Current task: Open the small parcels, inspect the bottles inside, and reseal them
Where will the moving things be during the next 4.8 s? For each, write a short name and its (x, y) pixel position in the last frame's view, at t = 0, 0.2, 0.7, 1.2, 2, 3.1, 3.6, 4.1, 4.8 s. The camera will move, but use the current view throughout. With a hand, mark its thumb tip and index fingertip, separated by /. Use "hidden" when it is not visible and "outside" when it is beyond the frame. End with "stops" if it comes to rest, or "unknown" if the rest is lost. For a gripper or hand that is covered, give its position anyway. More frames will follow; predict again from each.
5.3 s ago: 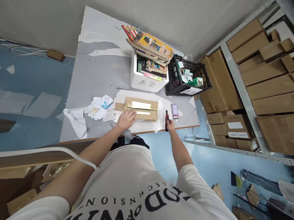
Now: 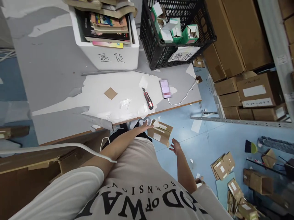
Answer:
taped cardboard parcel with loose flap: (161, 132) (156, 129) stops
taped cardboard parcel with white labels: hidden hidden hidden hidden (20, 217) (73, 163) (72, 167) (70, 170) outside
left hand: (154, 126)/(149, 121) (151, 124)/(148, 121) (108, 126)/(107, 119) (48, 186)/(45, 178) outside/(40, 217) unknown
right hand: (172, 139)/(171, 138) (168, 132)/(169, 131) (138, 108)/(138, 105) (74, 138)/(77, 133) (21, 195)/(25, 192) (78, 154)/(69, 157) (75, 158)/(69, 156) (73, 163)/(68, 158) (23, 206)/(14, 198)

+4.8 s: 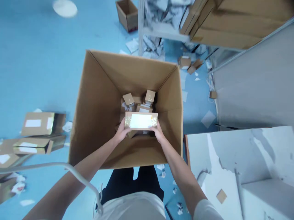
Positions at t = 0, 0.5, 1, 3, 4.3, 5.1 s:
taped cardboard parcel with white labels: (141, 121) (148, 156) (188, 189) outside outside outside
left hand: (131, 129)/(128, 116) (122, 172)/(118, 139) (166, 193)/(169, 157) (216, 211)/(214, 198) (214, 213)/(211, 200) (235, 216)/(219, 207)

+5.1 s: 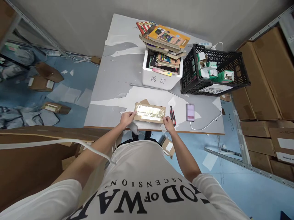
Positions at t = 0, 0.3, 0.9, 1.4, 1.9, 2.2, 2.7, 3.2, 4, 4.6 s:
red and black utility knife: (173, 116) (173, 116) (173, 116) (173, 116) (173, 116) (173, 116) (173, 116) (173, 116) (173, 113) (147, 109)
left hand: (136, 112)/(133, 119) (133, 113)/(134, 115) (138, 117)/(137, 113) (138, 113)/(136, 118) (133, 116)/(134, 115) (135, 125)/(136, 116) (137, 118)/(137, 118) (138, 112)/(137, 119) (141, 115)/(138, 108) (144, 120)/(148, 116)
right hand: (163, 116)/(164, 121) (167, 116)/(164, 119) (161, 123)/(162, 118) (163, 117)/(163, 121) (166, 120)/(163, 120) (162, 128)/(162, 120) (163, 120)/(163, 118) (164, 115)/(164, 118) (173, 117)/(175, 115) (152, 113)/(144, 108)

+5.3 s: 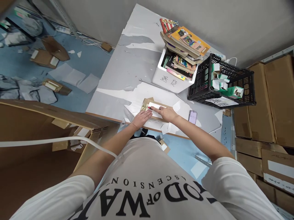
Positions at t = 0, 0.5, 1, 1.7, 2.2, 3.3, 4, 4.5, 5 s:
red and black utility knife: (156, 109) (167, 114) (188, 121) (177, 123) (177, 121) (174, 131) (178, 121) (177, 120) (175, 126)
left hand: (148, 117)/(153, 115) (147, 117)/(153, 115) (148, 118)/(154, 115) (155, 120)/(157, 102) stops
right hand: (161, 113)/(151, 107) (175, 116)/(165, 112) (193, 127)/(187, 118) (177, 126)/(179, 120) (177, 126)/(179, 119) (177, 136)/(176, 127) (178, 127)/(179, 119) (178, 127)/(179, 119) (177, 133)/(177, 124)

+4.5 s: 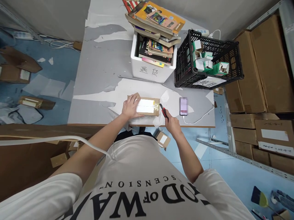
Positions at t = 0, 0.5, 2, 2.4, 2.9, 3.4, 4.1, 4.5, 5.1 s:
red and black utility knife: (164, 112) (163, 119) (157, 89) (164, 115) (158, 119) (164, 94) (163, 110) stops
taped cardboard parcel with white labels: (145, 106) (145, 107) (145, 104) stops
left hand: (143, 115)/(141, 98) (143, 115)/(141, 99) (137, 119)/(137, 116) (136, 100)/(133, 94) (139, 88)/(138, 87) (127, 105)/(124, 105) (141, 114)/(141, 93) stops
right hand: (166, 119)/(166, 110) (166, 126)/(165, 116) (156, 90)/(156, 91) (163, 116)/(163, 114) (160, 119)/(158, 117) (163, 94)/(163, 95) (163, 114)/(165, 107) (164, 114)/(164, 105) (164, 115)/(163, 105)

